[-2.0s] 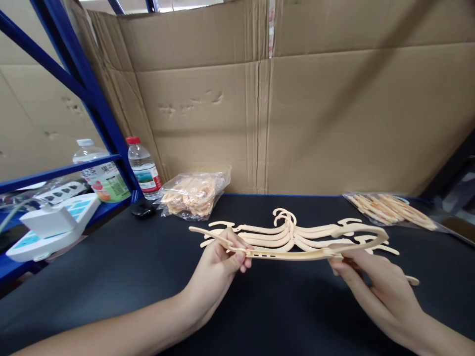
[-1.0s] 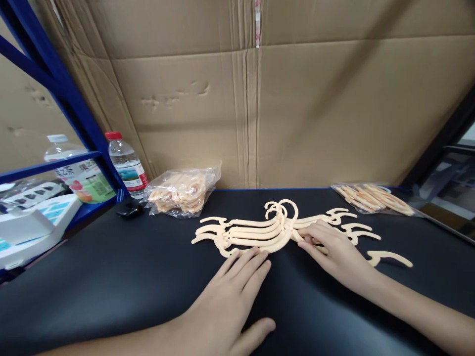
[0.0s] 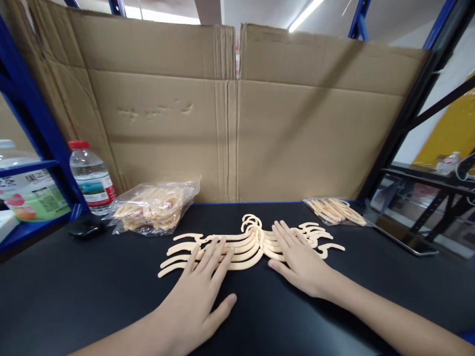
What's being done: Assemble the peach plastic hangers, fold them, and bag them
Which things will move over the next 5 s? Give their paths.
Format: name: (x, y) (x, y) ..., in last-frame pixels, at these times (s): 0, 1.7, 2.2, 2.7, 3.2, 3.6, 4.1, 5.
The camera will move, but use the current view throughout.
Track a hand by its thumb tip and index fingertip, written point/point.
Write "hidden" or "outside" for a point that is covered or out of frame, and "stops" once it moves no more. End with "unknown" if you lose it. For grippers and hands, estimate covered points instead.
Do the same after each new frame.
peach folding plastic hanger: (260, 251) (255, 227) stops
peach folding plastic hanger: (258, 246) (252, 223) stops
peach folding plastic hanger: (256, 240) (252, 219) stops
peach folding plastic hanger: (255, 235) (251, 216) stops
peach folding plastic hanger: (253, 231) (250, 213) stops
left hand: (233, 296)/(238, 253) (229, 245)/(234, 231) (229, 245)/(233, 234) (226, 245)/(233, 236) (220, 251)/(231, 245) (222, 265)/(234, 260) stops

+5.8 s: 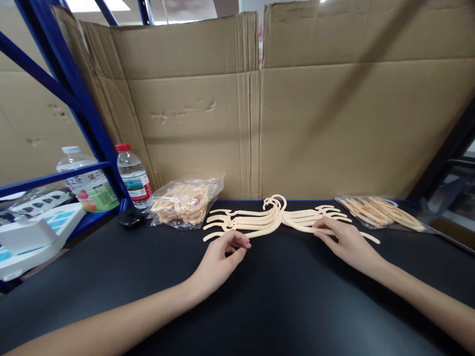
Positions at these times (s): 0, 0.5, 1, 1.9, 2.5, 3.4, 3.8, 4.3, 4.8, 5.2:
peach folding plastic hanger: (281, 220) (299, 200) (284, 216) (279, 217) (279, 228) (283, 268) (286, 267) (283, 281) (278, 268) (280, 269)
left hand: (245, 250)/(249, 247) (246, 248)/(247, 244) (247, 245)/(233, 210) (249, 242)/(253, 229) (245, 232)/(237, 215) (270, 254)/(268, 248) (273, 257)/(275, 250) (275, 260)/(270, 248) (259, 269)/(269, 252) (269, 290)/(280, 268)
right hand: (317, 231)/(316, 233) (332, 218)/(332, 217) (324, 230)/(323, 229) (336, 227)/(322, 221) (327, 225)/(316, 216) (302, 274)/(283, 253) (308, 284)/(285, 257) (305, 291)/(285, 266) (300, 276)/(282, 246) (299, 276)/(278, 253)

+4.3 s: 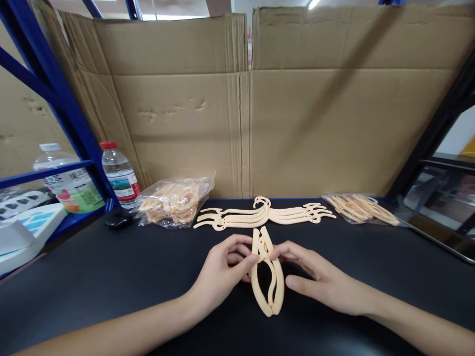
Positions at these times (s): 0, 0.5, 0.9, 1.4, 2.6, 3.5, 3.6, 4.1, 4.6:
peach folding plastic hanger: (267, 274) (264, 263) stops
peach folding plastic hanger: (268, 219) (268, 219) (268, 219) (268, 219) (275, 203) (265, 216) stops
left hand: (261, 255)/(257, 244) (246, 265)/(256, 248) (255, 284)/(266, 262) (253, 282)/(266, 259) (239, 249)/(243, 242) (237, 241)/(240, 224) (237, 239)/(238, 225) (236, 237)/(234, 229) (237, 235)/(235, 230)
right hand: (286, 282)/(269, 260) (284, 269)/(268, 242) (283, 269)/(265, 249) (285, 262)/(269, 246) (312, 215)/(309, 212) (312, 225)/(299, 221) (313, 224)/(304, 220) (319, 221)/(304, 211) (310, 227)/(302, 213)

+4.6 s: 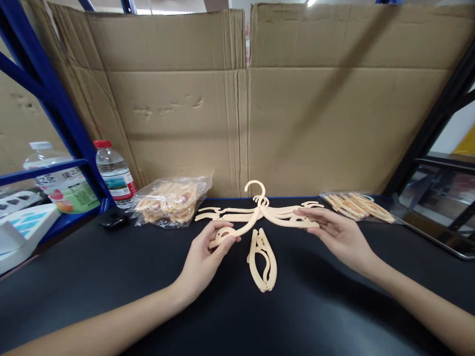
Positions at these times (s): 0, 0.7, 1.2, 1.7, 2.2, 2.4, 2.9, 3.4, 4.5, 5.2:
peach folding plastic hanger: (262, 261) (262, 261) (262, 261) (262, 261) (263, 262) (263, 261) (257, 256) (256, 253) stops
peach folding plastic hanger: (261, 214) (271, 263) (269, 263) (268, 269) (287, 247) (287, 252) (284, 255) (281, 252) stops
left hand: (235, 235)/(233, 229) (251, 242)/(248, 232) (256, 252)/(254, 238) (257, 250)/(255, 238) (260, 275)/(265, 248) (262, 292)/(272, 277) (255, 282)/(266, 273) (252, 281)/(265, 270) (249, 280)/(264, 269) (231, 254)/(245, 258)
right hand: (308, 226)/(300, 212) (299, 235)/(303, 228) (290, 270)/(269, 253) (291, 282)/(271, 268) (293, 246)/(279, 241) (291, 255)/(280, 246) (292, 286)/(277, 256) (291, 276)/(280, 267) (293, 269)/(285, 263) (298, 246)/(290, 254)

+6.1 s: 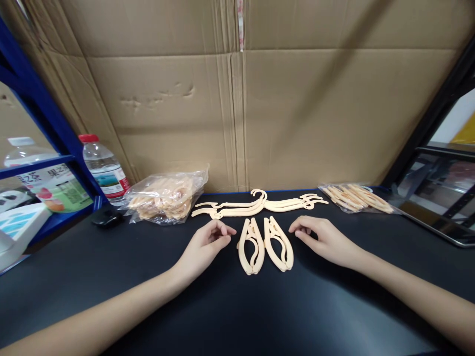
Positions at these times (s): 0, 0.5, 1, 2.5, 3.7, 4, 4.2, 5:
peach folding plastic hanger: (263, 207) (263, 207) (267, 208) (259, 205) (257, 204) (260, 209) (262, 210) (267, 226)
left hand: (232, 235)/(225, 237) (233, 238)/(226, 241) (235, 238)/(228, 242) (231, 237)/(223, 205) (230, 230)/(234, 219) (230, 228)/(230, 224) (230, 227)/(227, 229) (233, 227)/(230, 227)
right hand: (299, 231)/(292, 236) (307, 212)/(296, 204) (301, 217)/(295, 214) (302, 222)/(297, 219) (309, 215)/(302, 201) (307, 213)/(302, 203) (309, 213)/(303, 202) (321, 201)/(316, 199)

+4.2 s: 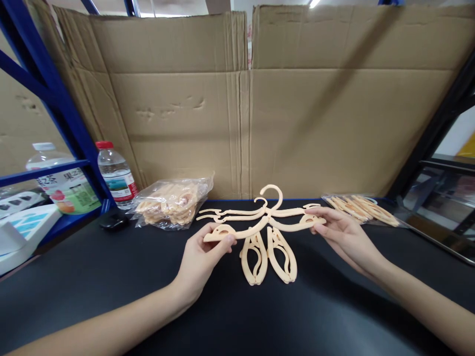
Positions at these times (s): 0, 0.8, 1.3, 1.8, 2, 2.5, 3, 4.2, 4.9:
peach folding plastic hanger: (254, 258) (254, 258) (254, 258) (254, 258) (254, 258) (254, 258) (253, 252) (240, 243) (239, 244)
peach folding plastic hanger: (282, 256) (282, 256) (282, 256) (282, 256) (282, 256) (282, 255) (281, 255) (265, 244) (264, 244)
peach folding plastic hanger: (268, 219) (272, 234) (270, 275) (270, 276) (269, 268) (279, 264) (305, 248) (289, 245) (289, 245)
left hand: (235, 235)/(231, 237) (238, 235)/(235, 234) (260, 256)/(258, 256) (262, 260)/(258, 255) (258, 254)/(255, 251) (259, 260)/(262, 243) (274, 339)/(288, 276) (260, 316)/(273, 263) unknown
right hand: (313, 223)/(307, 212) (325, 212)/(320, 210) (295, 278)/(279, 266) (302, 303)/(273, 269) (302, 291)/(275, 262) (306, 282)/(278, 256) (305, 249)/(299, 247) (297, 270)/(285, 254) (294, 271)/(274, 252)

